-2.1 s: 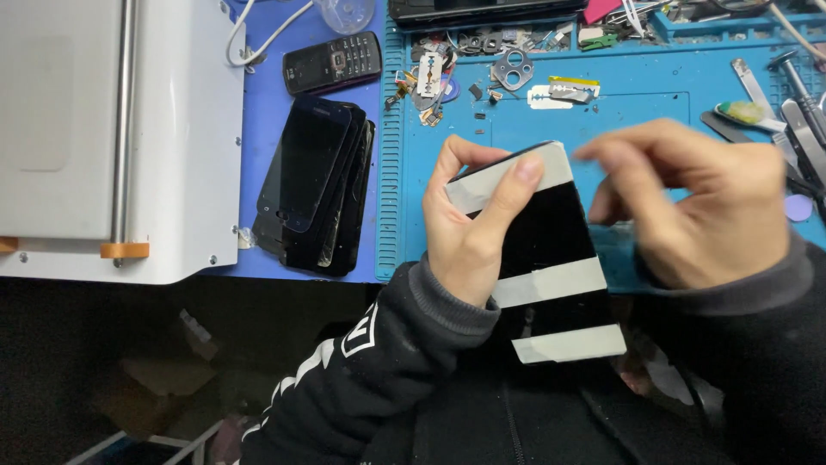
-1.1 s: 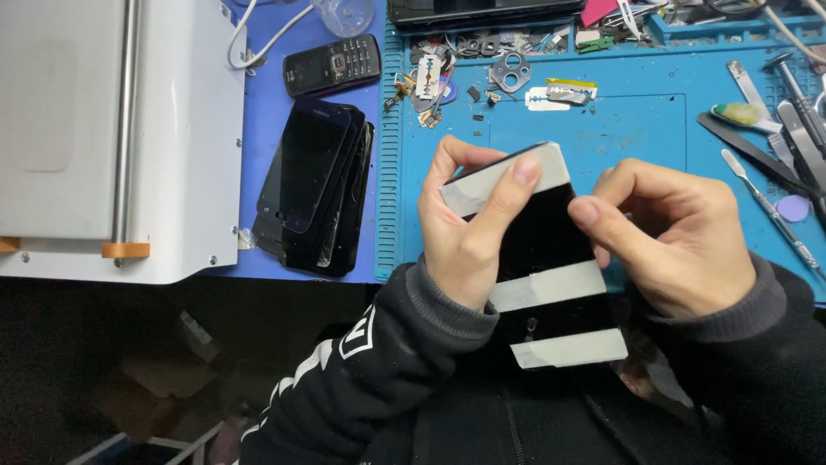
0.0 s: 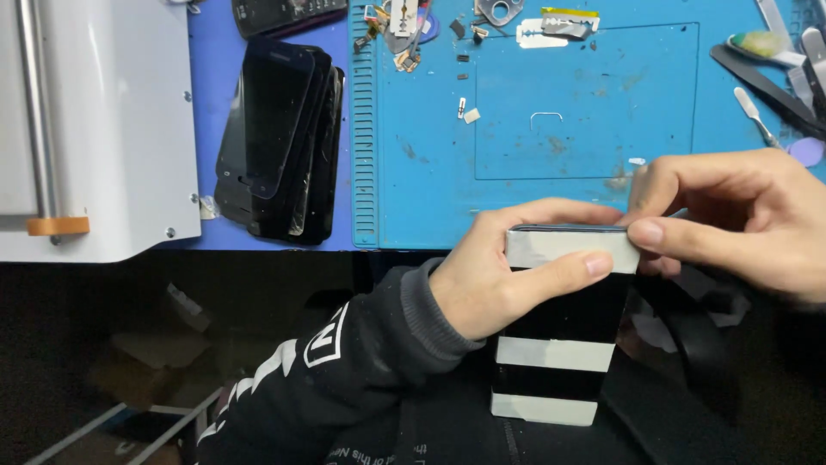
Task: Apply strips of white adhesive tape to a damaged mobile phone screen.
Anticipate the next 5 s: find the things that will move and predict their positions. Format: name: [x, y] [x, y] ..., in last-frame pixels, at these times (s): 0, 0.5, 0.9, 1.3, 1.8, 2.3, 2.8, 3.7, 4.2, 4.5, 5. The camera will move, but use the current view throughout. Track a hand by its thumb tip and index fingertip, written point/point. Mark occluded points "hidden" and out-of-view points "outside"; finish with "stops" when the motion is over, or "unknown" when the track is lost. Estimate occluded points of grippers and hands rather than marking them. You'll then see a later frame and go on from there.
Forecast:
black smartphone with white tape strips: [558, 336] [566, 355] [555, 349] [557, 353] [560, 351] [566, 350] [561, 352] [573, 356] [571, 352] [567, 349] [576, 348]
left hand: [596, 264]/[610, 222] [616, 290]/[592, 310] [598, 280]/[614, 262] [603, 284]/[607, 285] [607, 284]/[608, 285] [618, 285]/[629, 280] [611, 284]/[602, 293] [632, 295]/[637, 297] [621, 293]/[613, 302] [617, 280]/[619, 283] [628, 278]/[632, 265]
right hand: [639, 230]/[645, 237] [592, 240]/[651, 236] [626, 246]/[630, 251] [627, 255]/[633, 267] [611, 246]/[637, 253] [658, 236]/[647, 235] [622, 246]/[630, 254] [579, 241]/[626, 239] [578, 240]/[615, 254] [605, 219]/[599, 210] [590, 250]/[580, 222]

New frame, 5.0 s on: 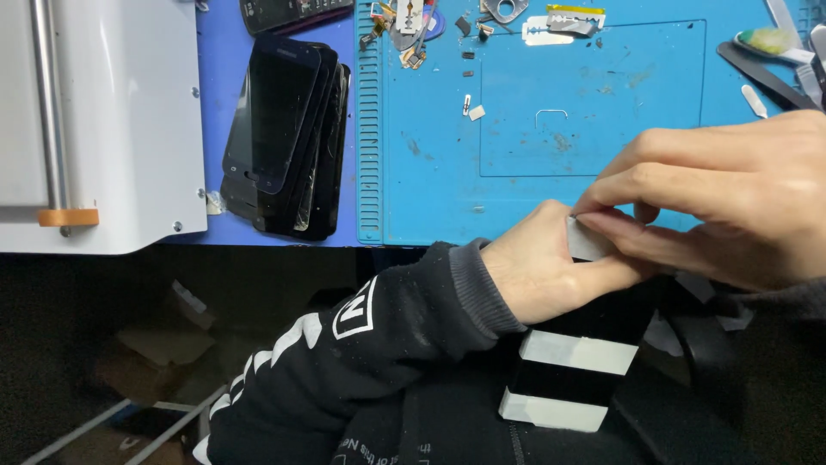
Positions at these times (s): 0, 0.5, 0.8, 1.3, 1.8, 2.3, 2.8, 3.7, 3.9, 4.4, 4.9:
black smartphone with white tape strips: [585, 336] [590, 336] [588, 335] [584, 335] [582, 334] [580, 331] [593, 323] [492, 107] [485, 113] stops
left hand: [640, 264]/[645, 251] [645, 270]/[647, 255] [648, 270]/[639, 268] [641, 270]/[639, 263] [642, 268]/[634, 268] [634, 267]/[627, 271] [653, 302]/[646, 283] [527, 106]/[452, 48] [531, 119]/[442, 53] [540, 124]/[438, 54] [536, 125]/[439, 62]
right hand: [602, 236]/[592, 207] [607, 232]/[599, 206] [600, 226]/[595, 205] [603, 224]/[597, 206] [605, 222]/[599, 207] [576, 219]/[589, 194] [591, 238]/[582, 211] [630, 193]/[627, 172] [620, 191]/[625, 173] [595, 190]/[615, 176] [590, 174]/[611, 164]

